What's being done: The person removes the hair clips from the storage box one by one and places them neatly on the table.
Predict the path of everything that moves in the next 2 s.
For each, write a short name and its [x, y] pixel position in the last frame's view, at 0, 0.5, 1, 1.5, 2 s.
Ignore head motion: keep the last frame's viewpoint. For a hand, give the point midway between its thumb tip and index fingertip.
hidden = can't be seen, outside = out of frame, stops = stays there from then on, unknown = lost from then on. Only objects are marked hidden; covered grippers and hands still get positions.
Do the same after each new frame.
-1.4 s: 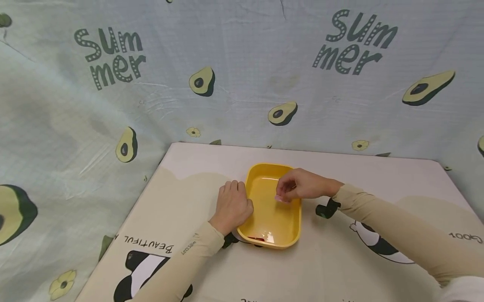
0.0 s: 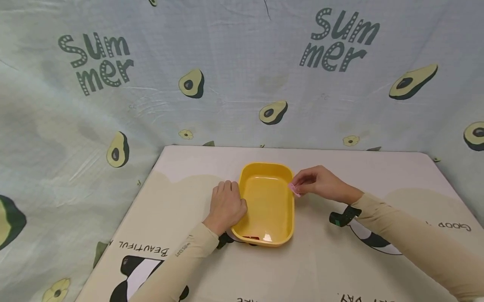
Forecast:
light pink hair clip: [294, 190] [301, 184] [310, 182] [322, 180] [332, 181]
right hand: [290, 188] [298, 185] [308, 181] [321, 179] [330, 179]

